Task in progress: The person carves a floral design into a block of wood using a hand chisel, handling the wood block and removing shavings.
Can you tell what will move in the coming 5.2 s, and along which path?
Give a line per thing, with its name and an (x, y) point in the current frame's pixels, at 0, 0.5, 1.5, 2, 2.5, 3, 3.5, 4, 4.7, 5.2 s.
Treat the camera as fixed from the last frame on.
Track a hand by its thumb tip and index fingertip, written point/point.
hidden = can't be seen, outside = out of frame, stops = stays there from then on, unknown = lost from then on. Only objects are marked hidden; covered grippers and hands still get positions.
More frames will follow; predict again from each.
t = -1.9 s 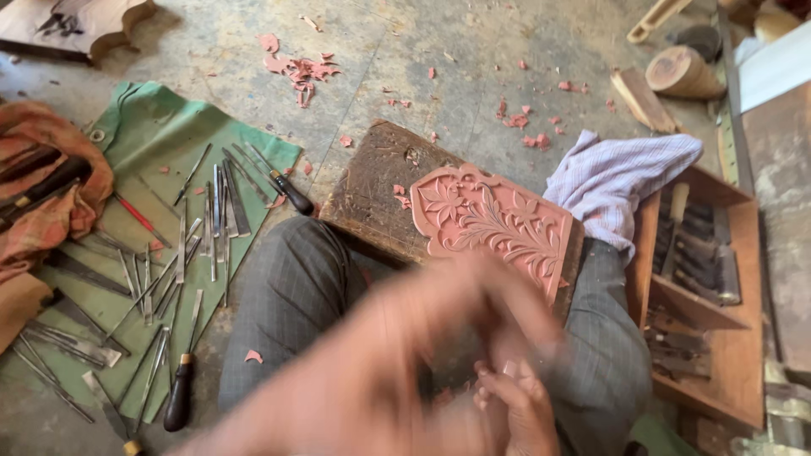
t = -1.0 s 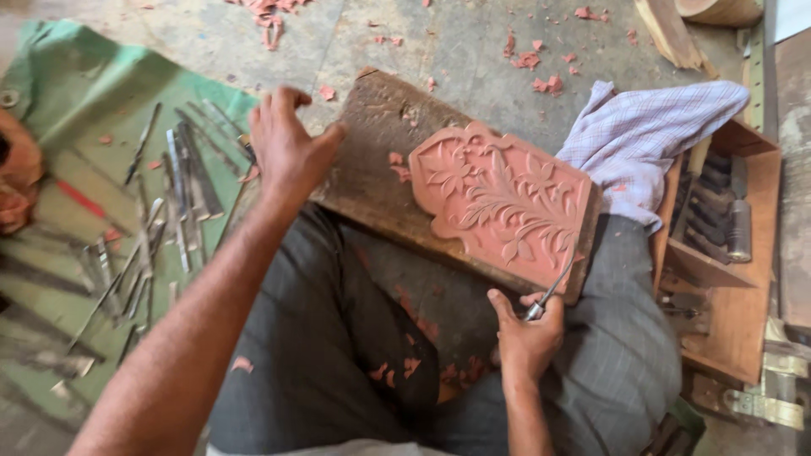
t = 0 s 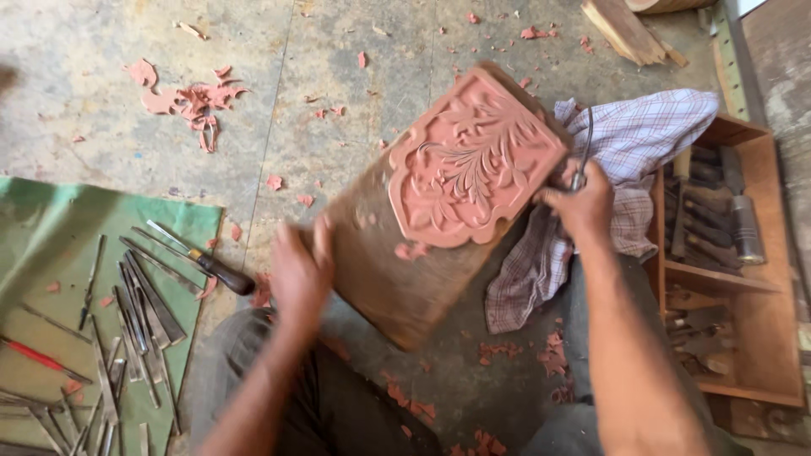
wooden block with pink floral carving: (444, 203) (460, 195) (444, 259) (439, 242) (448, 239) (468, 234) stops
bent chisel with dark wooden handle: (578, 181) (559, 307) (604, 313) (596, 255) (602, 240) (542, 348) (489, 363) (491, 364) (486, 360) (485, 353)
left hand: (328, 223)/(301, 231) (395, 121)/(330, 75) (341, 183)/(287, 188) (343, 222)/(274, 211) (367, 244)/(291, 217) (460, 307)/(376, 232) (501, 302)/(414, 210) (496, 305)/(413, 212) (497, 300)/(415, 209) (494, 296)/(412, 212)
right hand: (541, 191)/(567, 179) (514, 291)/(550, 303) (576, 297)/(580, 296) (569, 248)/(572, 245) (577, 235)/(578, 234) (551, 326)/(519, 316) (494, 349)/(476, 329) (504, 337)/(485, 314) (499, 331)/(483, 314) (500, 326)/(483, 314)

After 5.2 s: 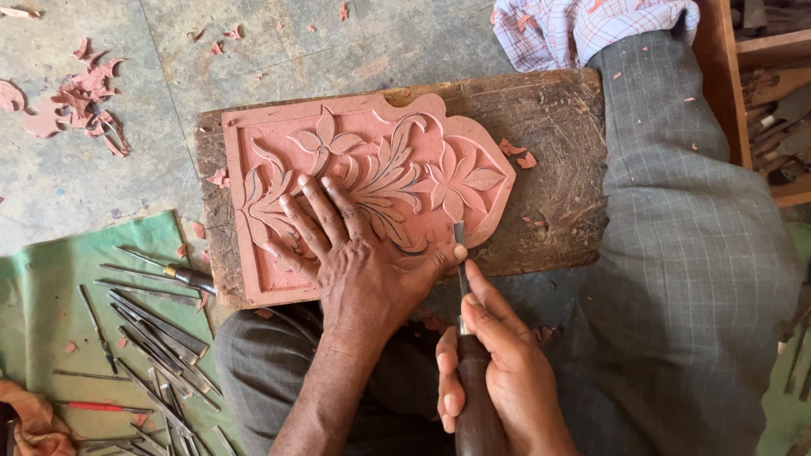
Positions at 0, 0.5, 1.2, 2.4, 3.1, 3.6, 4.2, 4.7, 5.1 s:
bent chisel with dark wooden handle: (468, 329) (473, 315) (458, 340) (467, 309) (448, 340) (446, 336) (473, 326) (487, 316) (454, 327)
left hand: (465, 256)/(324, 184) (456, 241)/(313, 188) (459, 268)/(310, 185) (447, 240)/(306, 186) (457, 258)/(307, 182) (455, 258)/(306, 183) (454, 248)/(307, 188) (458, 243)/(312, 187) (459, 253)/(311, 181)
right hand: (475, 299)/(467, 268) (479, 288)/(462, 248) (460, 314)/(456, 271) (472, 287)/(455, 249) (453, 320)/(454, 268) (446, 313)/(449, 261) (483, 301)/(459, 259) (489, 290)/(466, 248) (455, 297)/(459, 254)

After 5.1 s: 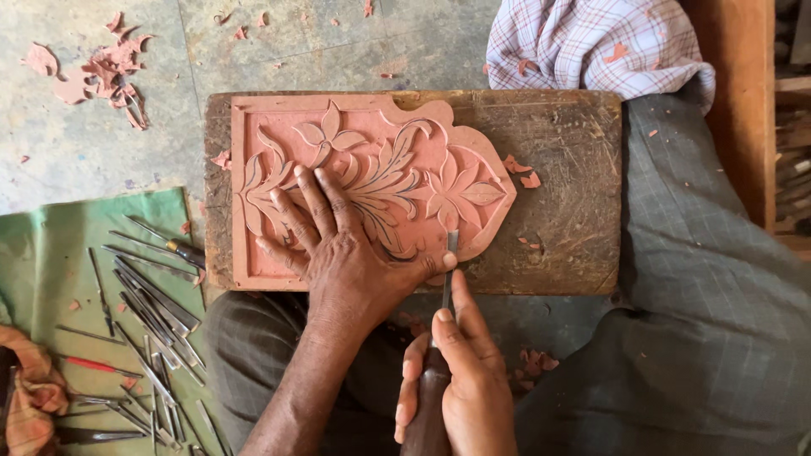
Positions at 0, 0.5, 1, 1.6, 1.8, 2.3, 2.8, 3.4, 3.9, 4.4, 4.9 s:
bent chisel with dark wooden handle: (442, 338) (439, 339) (469, 337) (476, 333) (453, 342) (452, 337) (484, 332) (494, 320) (471, 330) (492, 315) (504, 316)
left hand: (457, 263)/(315, 173) (452, 262)/(315, 178) (456, 262)/(309, 175) (456, 260)/(311, 177) (455, 270)/(314, 177) (457, 268)/(313, 179) (458, 256)/(302, 180) (453, 243)/(298, 176) (455, 256)/(304, 178) (454, 242)/(296, 180) (453, 247)/(295, 179)
right hand: (446, 309)/(457, 264) (447, 313)/(453, 261) (478, 314)/(463, 266) (483, 310)/(471, 260) (454, 317)/(461, 268) (459, 311)/(459, 258) (492, 304)/(470, 259) (495, 293)/(467, 245) (471, 306)/(468, 253) (492, 287)/(461, 241) (501, 288)/(470, 249)

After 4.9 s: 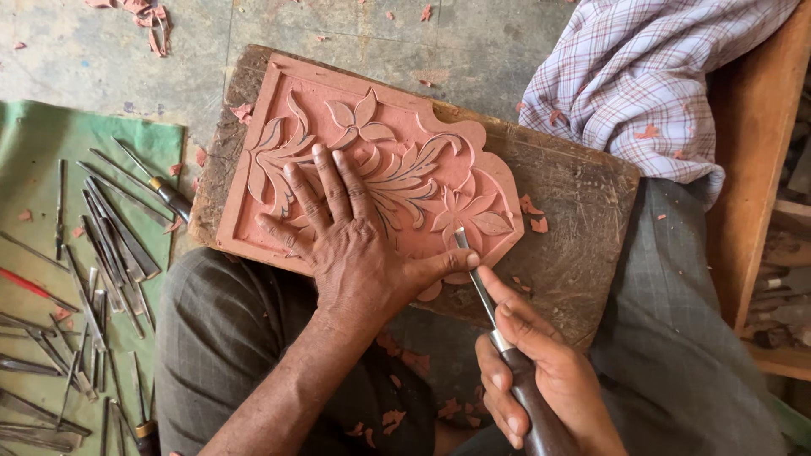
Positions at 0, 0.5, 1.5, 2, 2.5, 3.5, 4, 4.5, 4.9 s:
bent chisel with dark wooden handle: (503, 339) (516, 325) (518, 319) (517, 320) (550, 325) (435, 365) (431, 360) (416, 344) (429, 368)
left hand: (470, 264)/(333, 159) (473, 257)/(336, 161) (469, 255)/(333, 157) (468, 256)/(335, 159) (449, 295)/(338, 174) (445, 285)/(323, 171) (447, 279)/(323, 170) (442, 268)/(320, 166) (446, 279)/(322, 169)
right hand: (510, 313)/(480, 271) (522, 297)/(484, 260) (523, 289)/(483, 260) (525, 285)/(482, 260) (571, 306)/(550, 244) (446, 344)/(447, 293) (441, 328)/(444, 291) (421, 317)/(442, 270) (435, 345)/(440, 294)

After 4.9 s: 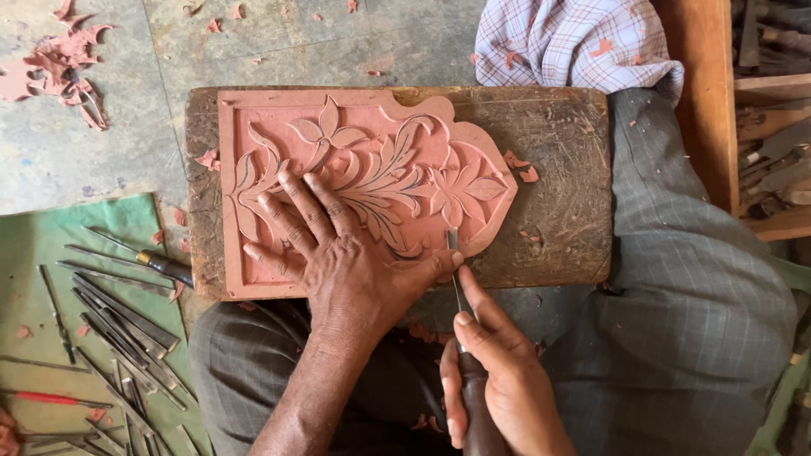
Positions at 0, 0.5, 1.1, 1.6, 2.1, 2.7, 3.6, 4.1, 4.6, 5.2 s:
bent chisel with dark wooden handle: (466, 342) (470, 330) (458, 314) (482, 333) (462, 329) (460, 316) (469, 327) (442, 318) (467, 328) (453, 318)
left hand: (457, 252)/(303, 182) (457, 252)/(304, 185) (449, 240)/(301, 182) (458, 255)/(305, 186) (453, 251)/(304, 184) (455, 241)/(304, 184) (451, 245)/(304, 180) (445, 231)/(302, 181) (454, 252)/(306, 181) (449, 239)/(306, 181)
right hand: (465, 319)/(456, 269) (472, 301)/(461, 263) (454, 289)/(453, 236) (482, 309)/(461, 269) (464, 302)/(459, 258) (458, 288)/(457, 234) (467, 298)/(457, 257) (447, 289)/(448, 242) (469, 302)/(457, 259) (452, 293)/(451, 247)

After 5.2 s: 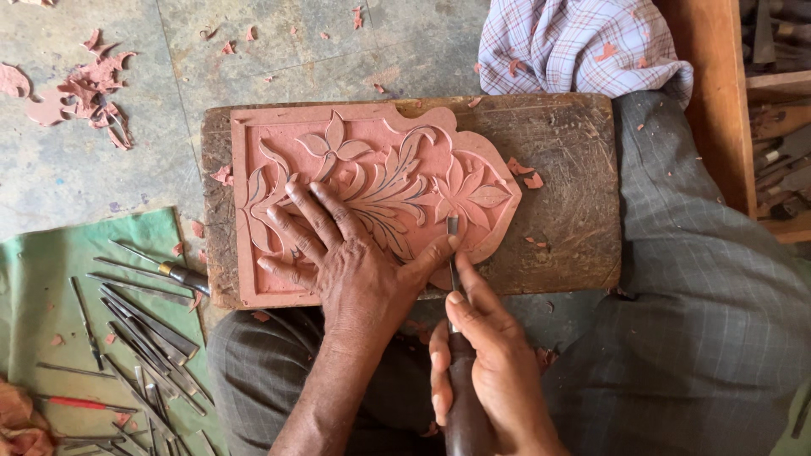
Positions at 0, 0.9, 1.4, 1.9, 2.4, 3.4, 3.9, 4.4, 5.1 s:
bent chisel with dark wooden handle: (459, 324) (467, 317) (472, 311) (477, 307) (482, 305) (476, 331) (468, 321) (469, 319) (466, 304)
left hand: (454, 243)/(312, 191) (455, 243)/(304, 188) (451, 240)/(307, 192) (455, 235)/(303, 189) (457, 235)/(301, 190) (465, 262)/(314, 196) (454, 249)/(313, 193) (453, 250)/(313, 197) (448, 237)/(307, 198)
right hand: (456, 299)/(458, 251) (462, 294)/(459, 248) (466, 285)/(457, 244) (470, 283)/(459, 244) (475, 278)/(463, 240) (479, 311)/(466, 262) (469, 291)/(458, 253) (471, 291)/(458, 254) (469, 281)/(455, 242)

